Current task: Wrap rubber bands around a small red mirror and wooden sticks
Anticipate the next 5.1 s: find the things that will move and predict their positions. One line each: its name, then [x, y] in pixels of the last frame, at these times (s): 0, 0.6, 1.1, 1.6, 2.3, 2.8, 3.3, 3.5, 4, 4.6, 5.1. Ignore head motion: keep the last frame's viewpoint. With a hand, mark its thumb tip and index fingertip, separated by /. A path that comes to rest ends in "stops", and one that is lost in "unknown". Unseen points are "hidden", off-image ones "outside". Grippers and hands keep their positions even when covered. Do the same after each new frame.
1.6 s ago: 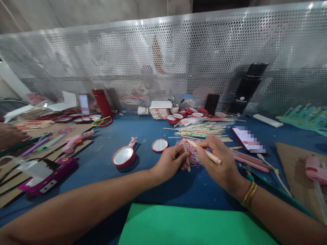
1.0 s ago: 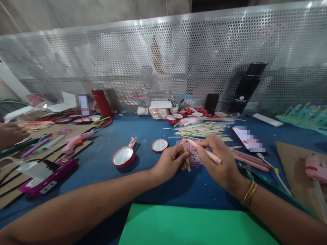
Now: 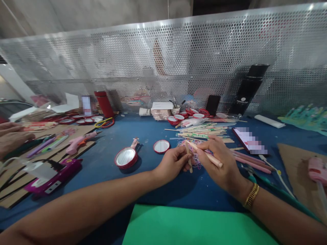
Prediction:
peach pen-shaped tool: [204, 154] [203, 153] [203, 153] [204, 153] [204, 154] [205, 152] [206, 152] [208, 152] [217, 134] [217, 150] [213, 156]
left hand: [195, 154]/[192, 160] [196, 154]/[192, 160] [195, 154]/[192, 159] [195, 154]/[192, 160] [195, 154]/[192, 160] [196, 155]/[193, 160] [198, 155]/[194, 159] [198, 155]/[195, 159] [200, 155]/[195, 157] [201, 157]/[195, 157] [201, 158]/[196, 158]
right hand: [200, 152]/[198, 152] [200, 152]/[198, 152] [200, 151]/[199, 153] [200, 151]/[199, 153] [200, 151]/[199, 153] [200, 151]/[199, 153] [202, 151]/[202, 154] [203, 149]/[203, 152] [209, 129]/[207, 131] [209, 143]/[205, 143] [206, 153]/[205, 153]

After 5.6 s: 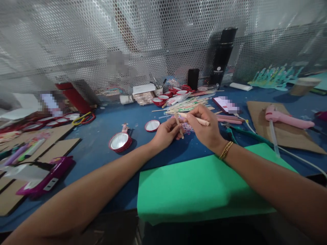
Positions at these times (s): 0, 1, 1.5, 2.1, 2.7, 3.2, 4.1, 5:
flat wooden craft stick: [180, 127] [180, 126] [180, 126] [180, 126] [180, 127] [180, 126] [191, 129] [194, 128]
peach pen-shaped tool: [195, 119] [192, 118] [192, 118] [192, 119] [192, 119] [193, 119] [206, 107] [213, 119]
left hand: [185, 125]/[184, 125] [185, 125]/[183, 129] [184, 126]/[184, 128] [184, 126]/[184, 128] [184, 126]/[183, 128] [184, 125]/[183, 129] [197, 124]/[196, 131] [198, 124]/[197, 129]
right hand: [189, 115]/[190, 118] [187, 116]/[189, 121] [187, 116]/[188, 120] [187, 116]/[189, 120] [187, 117]/[189, 121] [188, 116]/[190, 121] [197, 106]/[197, 105] [206, 115]/[205, 114]

